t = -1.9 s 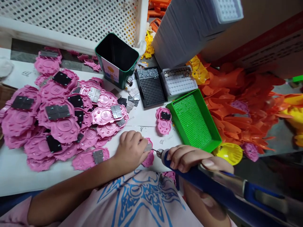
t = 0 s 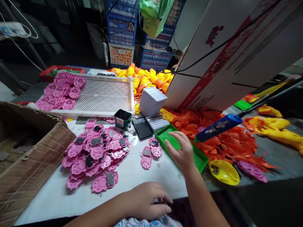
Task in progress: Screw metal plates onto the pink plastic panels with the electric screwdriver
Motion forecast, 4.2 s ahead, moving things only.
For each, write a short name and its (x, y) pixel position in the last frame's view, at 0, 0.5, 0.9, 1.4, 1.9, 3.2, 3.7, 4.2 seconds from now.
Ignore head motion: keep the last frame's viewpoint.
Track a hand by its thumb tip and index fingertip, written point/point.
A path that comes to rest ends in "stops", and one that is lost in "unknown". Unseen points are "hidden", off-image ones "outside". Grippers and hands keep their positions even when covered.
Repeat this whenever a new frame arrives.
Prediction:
black perforated screw tray: (142, 127) (142, 125) (143, 125) (142, 124) (142, 125) (140, 155) (134, 166) (134, 162)
left hand: (167, 208)/(172, 205) (140, 185)/(143, 186) (140, 185)/(145, 177) (136, 187)/(146, 186) (131, 187)/(144, 188) (130, 140)/(133, 140) (124, 152)/(130, 152) (127, 157)/(131, 147)
right hand: (165, 140)/(168, 134) (138, 139)/(139, 134) (137, 136)/(139, 131) (136, 139)/(136, 133) (135, 138)/(135, 133) (132, 181)/(128, 175) (140, 145)/(138, 143) (137, 152)/(135, 147)

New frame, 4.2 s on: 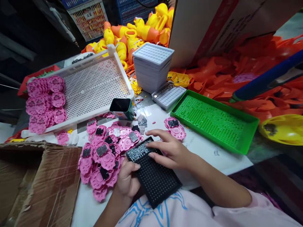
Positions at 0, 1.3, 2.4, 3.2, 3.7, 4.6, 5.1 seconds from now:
black perforated screw tray: (153, 172) (153, 175) (154, 175) (149, 166) (149, 168) (147, 170) (143, 170)
left hand: (141, 165)/(143, 145) (131, 161)/(149, 153) (135, 166)/(153, 160) (128, 158)/(154, 144) (128, 158)/(153, 142) (124, 156)/(153, 144) (120, 151)/(144, 143)
right hand: (151, 154)/(146, 147) (155, 185)/(144, 166) (147, 184)/(138, 156) (175, 153)/(171, 152) (182, 181)/(181, 184) (175, 174)/(176, 179) (157, 137)/(145, 132)

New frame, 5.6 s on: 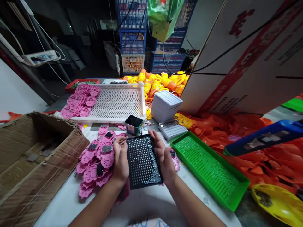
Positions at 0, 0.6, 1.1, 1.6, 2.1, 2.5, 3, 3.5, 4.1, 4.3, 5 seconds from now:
right hand: (170, 145)/(152, 131) (167, 146)/(155, 136) (160, 147)/(152, 137) (161, 146)/(152, 137) (163, 146)/(154, 137) (163, 146)/(153, 137) (163, 146)/(153, 137) (164, 144)/(155, 136) (162, 149)/(152, 138) (161, 150)/(153, 138) (155, 148)/(152, 135)

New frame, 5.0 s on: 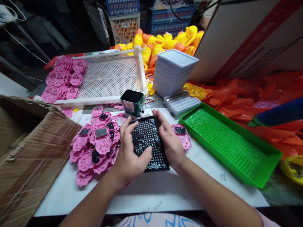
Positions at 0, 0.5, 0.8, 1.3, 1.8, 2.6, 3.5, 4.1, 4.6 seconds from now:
black perforated screw tray: (149, 144) (147, 147) (151, 151) (156, 156) (160, 163) (162, 164) (163, 157) (162, 157) (160, 162)
left hand: (147, 146)/(139, 124) (131, 132)/(121, 123) (137, 133)/(128, 123) (141, 136)/(136, 126) (157, 147)/(161, 135) (161, 151)/(163, 142) (166, 168)/(170, 153) (158, 150)/(157, 129) (159, 146)/(153, 127)
right hand: (160, 126)/(154, 111) (157, 117)/(151, 116) (161, 116)/(157, 128) (164, 120)/(162, 134) (164, 121)/(153, 135) (163, 121)/(153, 135) (164, 118)/(157, 130) (163, 119)/(157, 131) (160, 122)/(151, 132)

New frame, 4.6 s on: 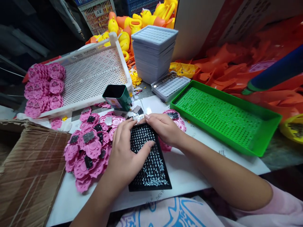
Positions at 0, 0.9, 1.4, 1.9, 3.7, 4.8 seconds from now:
black perforated screw tray: (148, 157) (148, 150) (146, 150) (145, 152) (148, 150) (148, 148)
left hand: (146, 140)/(137, 122) (152, 175)/(153, 136) (138, 156)/(144, 131) (143, 144)/(131, 120) (152, 174)/(133, 121) (157, 177)/(157, 173)
right hand: (141, 115)/(136, 127) (145, 109)/(140, 122) (144, 111)/(139, 123) (146, 110)/(141, 122) (147, 108)/(142, 121) (148, 107)/(144, 119)

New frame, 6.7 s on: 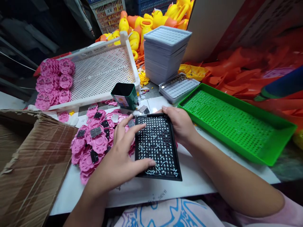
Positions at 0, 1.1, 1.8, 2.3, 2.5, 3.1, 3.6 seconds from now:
black perforated screw tray: (157, 146) (153, 166) (151, 155) (153, 155) (153, 156) (152, 160) (151, 160)
left hand: (149, 158)/(145, 126) (157, 147)/(140, 120) (138, 136)/(135, 119) (139, 135)/(135, 119) (140, 135)/(134, 118) (145, 137)/(137, 119) (148, 138)/(132, 115)
right hand: (159, 109)/(154, 118) (149, 121)/(147, 134) (153, 115)/(148, 125) (154, 114)/(149, 125) (155, 115)/(150, 125) (152, 117)/(145, 128) (153, 116)/(146, 127)

